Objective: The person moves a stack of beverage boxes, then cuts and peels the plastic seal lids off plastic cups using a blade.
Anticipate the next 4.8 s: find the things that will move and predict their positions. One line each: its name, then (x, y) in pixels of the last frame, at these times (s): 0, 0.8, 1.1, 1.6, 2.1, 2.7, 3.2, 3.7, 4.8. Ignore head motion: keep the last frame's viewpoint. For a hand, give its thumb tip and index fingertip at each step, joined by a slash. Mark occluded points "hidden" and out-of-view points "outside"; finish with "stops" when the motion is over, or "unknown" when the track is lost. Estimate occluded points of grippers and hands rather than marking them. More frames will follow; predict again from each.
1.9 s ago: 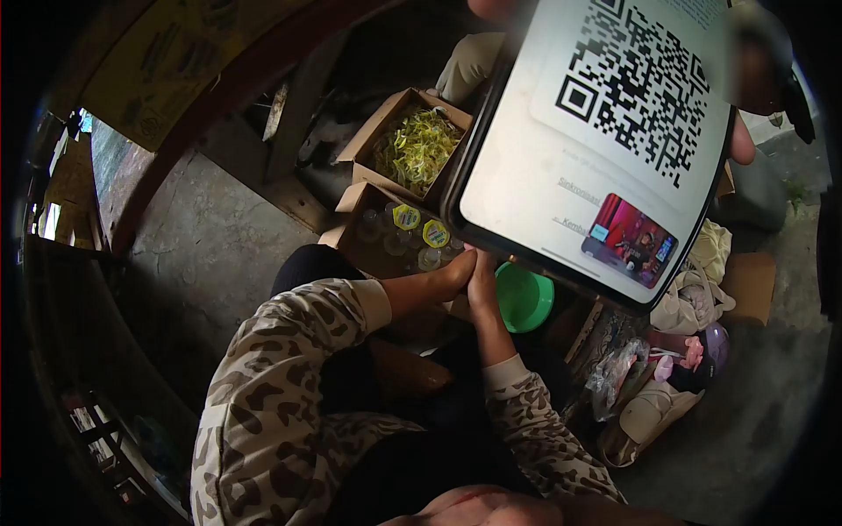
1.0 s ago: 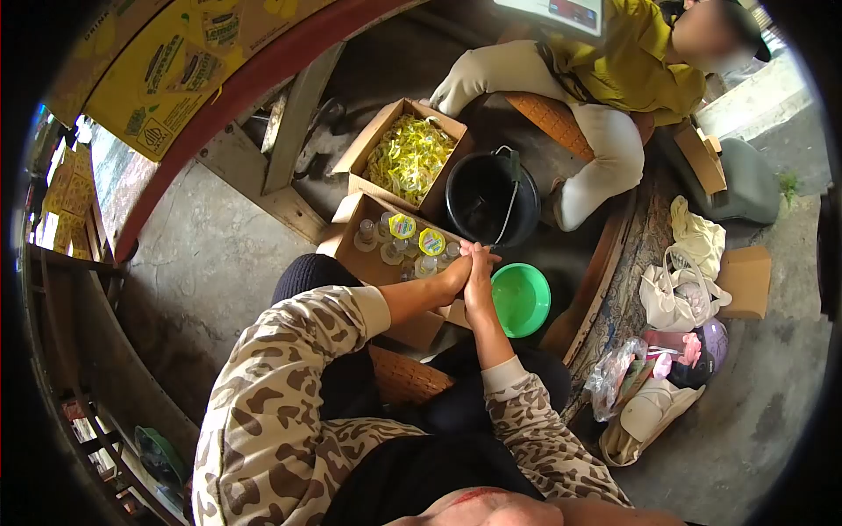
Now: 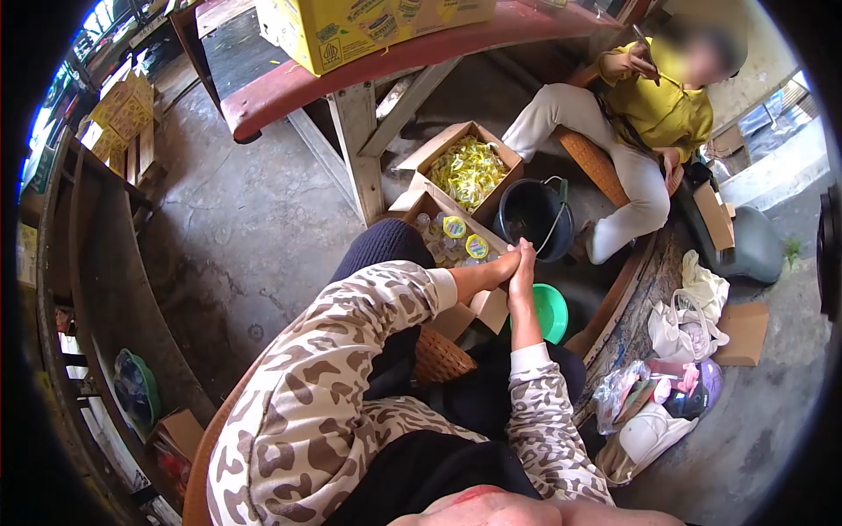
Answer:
stack of yellow lemon drink cartons: (368, 24) (368, 24) (368, 24) (368, 24) (368, 24) (368, 24) (368, 24) (368, 24) outside
left hand: (524, 246)/(525, 252) (509, 209)/(508, 210) (484, 169)/(488, 173) (449, 141)/(456, 158) (446, 144)/(461, 150) (455, 137)/(462, 138) (402, 87)/(402, 61) (215, 63)/(207, 50) (332, 34)/(299, 29)
right hand: (529, 244)/(517, 239) (534, 256)/(555, 254) (559, 259)/(577, 258) (590, 268)/(600, 267) unknown

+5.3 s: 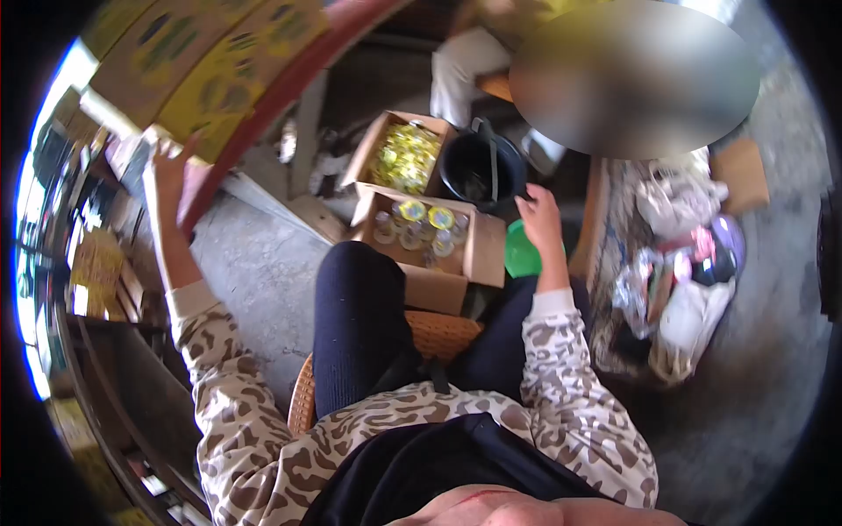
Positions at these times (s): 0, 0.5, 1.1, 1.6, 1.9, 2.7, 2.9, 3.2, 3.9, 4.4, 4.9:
stack of yellow lemon drink cartons: (184, 66) (204, 42) (180, 48) (180, 48) (164, 38) outside outside (210, 6) (161, 109) stops
left hand: (181, 146)/(171, 131) (176, 138)/(155, 133) (178, 160)/(137, 149) (147, 211)/(126, 211) (145, 198)/(128, 195) (140, 132)/(143, 117) (139, 139)/(141, 119) (146, 138)/(142, 122) (160, 211)/(144, 197) (169, 264)/(162, 260) (197, 240)/(201, 243)
right hand: (516, 200)/(526, 187) (420, 268)/(426, 248) (454, 264)/(458, 242) (310, 164)/(303, 131) (177, 166)/(158, 102) (184, 147)/(185, 66) (187, 146)/(183, 67) (216, 145)/(201, 70) (465, 137)/(466, 117) (407, 95)/(402, 79) (418, 84)/(414, 79)

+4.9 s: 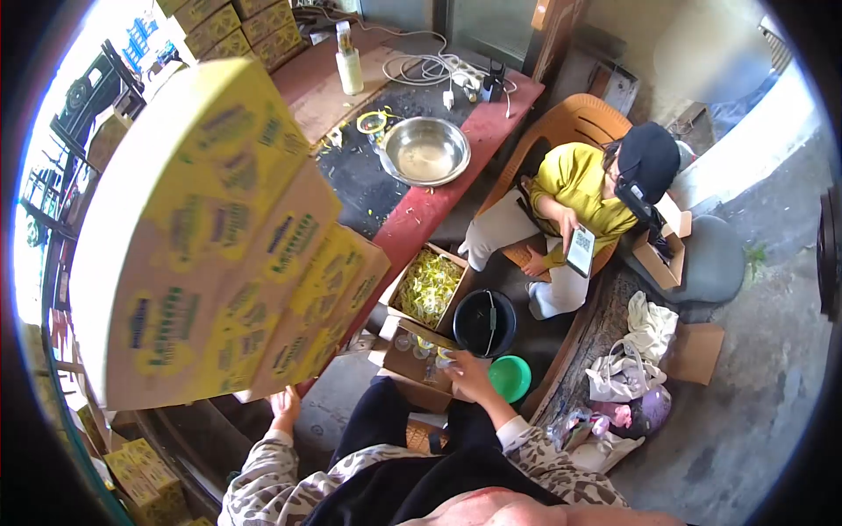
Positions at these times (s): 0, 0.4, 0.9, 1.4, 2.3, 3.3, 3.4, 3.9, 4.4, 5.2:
stack of yellow lemon drink cartons: (224, 250) (224, 250) (241, 242) (234, 218) (174, 254) (162, 238) (202, 238) (251, 210) (238, 224) (219, 224)
left hand: (292, 389)/(290, 383) (199, 368)/(185, 358) (86, 346)/(89, 308) (74, 372)/(77, 324) (109, 356)/(81, 320) (107, 352)/(89, 324) (115, 354)/(101, 323) (100, 334)/(92, 294) (104, 344)/(98, 297) (145, 326)/(145, 273)
right hand: (446, 370)/(445, 354) (439, 338)/(444, 312) (142, 322)/(110, 235) (133, 323)/(113, 246) (129, 269)/(124, 223) (106, 262)/(78, 224) (100, 266)/(79, 218) (259, 393)/(275, 363) (348, 428)/(354, 413) (448, 429)/(457, 423)

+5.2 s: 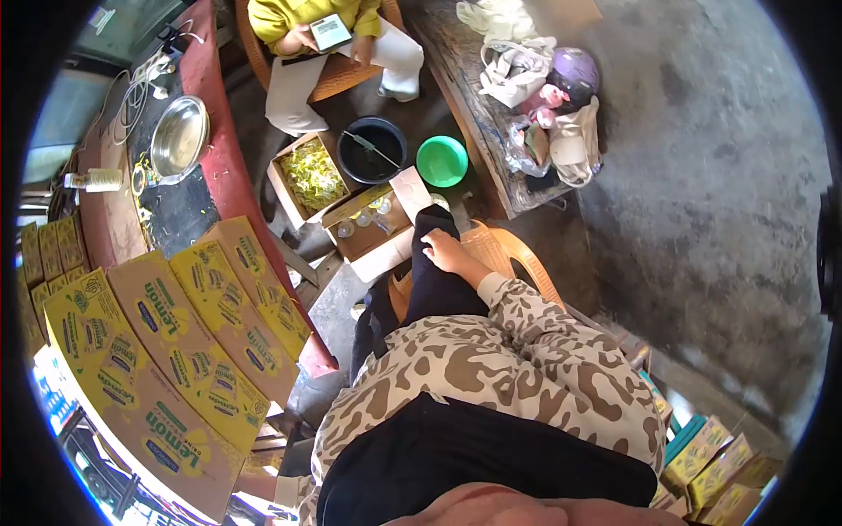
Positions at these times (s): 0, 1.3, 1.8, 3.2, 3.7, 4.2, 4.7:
stack of yellow lemon drink cartons: (171, 362) (164, 343) (252, 316) stops
left hand: (185, 469)/(158, 450) (209, 524)/(181, 507) (273, 350)/(248, 344) (358, 214)/(349, 209) (387, 200)/(381, 196) (384, 233)/(377, 229) (384, 233)/(377, 229)
right hand: (424, 251)/(424, 240) (482, 300)/(486, 293) (498, 168)/(498, 167) (399, 163)/(397, 148) (430, 171)/(428, 158) (389, 176)/(381, 165) (403, 153)/(402, 135)

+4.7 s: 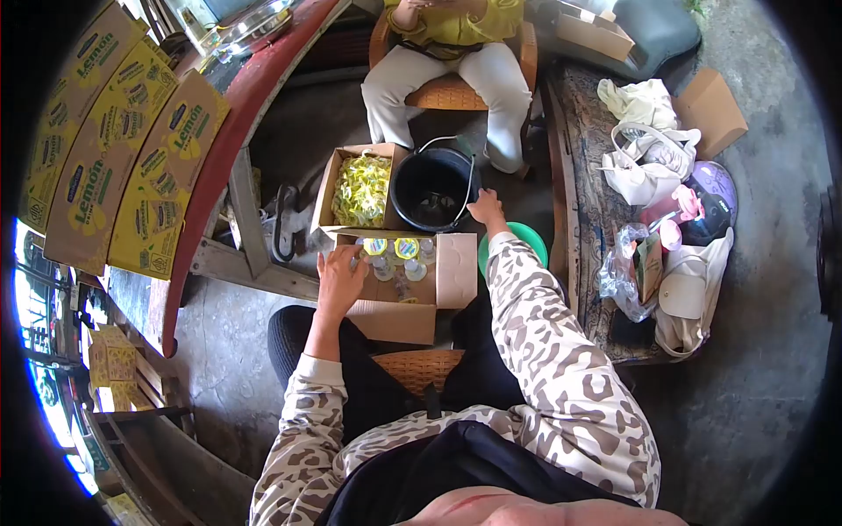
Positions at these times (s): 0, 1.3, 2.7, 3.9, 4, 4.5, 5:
clear plastic cup with yellow rim: hidden hidden hidden hidden (430, 204) (439, 186) (402, 187)
left hand: (364, 260)/(360, 249) (362, 216)/(359, 208) (351, 219)/(345, 212) (371, 228)/(366, 218) (373, 226)/(368, 216) (377, 213)/(370, 205) (406, 215)/(389, 188)
right hand: (467, 204)/(478, 183) (433, 202)/(439, 199) (461, 196)/(474, 179) (440, 194)/(443, 197) (444, 190)/(447, 194) (454, 173)/(452, 179) (414, 197)/(409, 191)

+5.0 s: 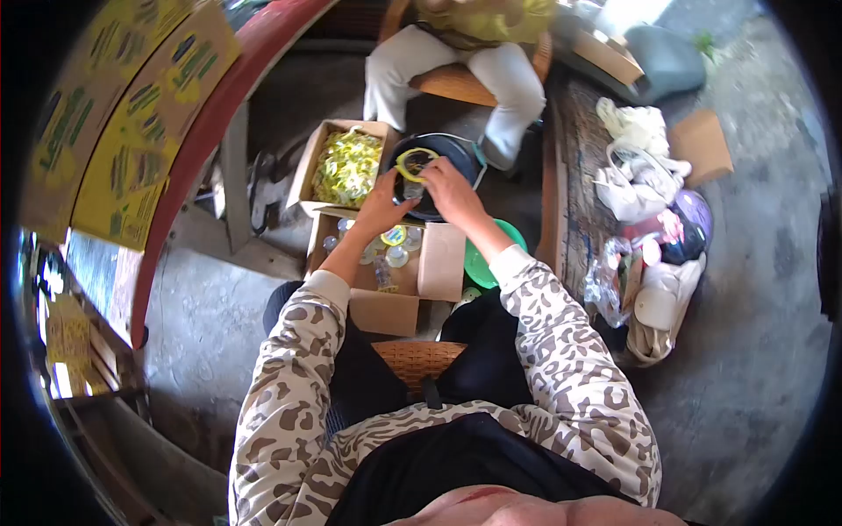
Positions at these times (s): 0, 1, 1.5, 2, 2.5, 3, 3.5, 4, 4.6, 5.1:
clear plastic cup with yellow rim: (416, 171) (424, 173) (426, 176) (440, 183) (429, 201) (425, 198) (416, 182) stops
thin metal blade: hidden hidden hidden (555, 160) (425, 152) (442, 152) (461, 161) (439, 165) (442, 172) (443, 175)
left hand: (414, 200)/(398, 170) (438, 196)/(427, 168) (438, 200)/(429, 171) (439, 200)/(440, 167) (432, 225)/(435, 190) (422, 224)/(430, 189) (427, 200)/(421, 176) (430, 189)/(418, 166) (431, 178)/(414, 159) (430, 181)/(409, 160)
right hand: (429, 184)/(424, 177) (598, 238)/(601, 239) (599, 242)/(607, 246) (563, 172)/(563, 170) (437, 176)/(430, 169) (448, 167)/(450, 166) (464, 164)/(461, 161) (456, 174)/(453, 168) (453, 183)/(452, 176) (453, 188)/(452, 182)

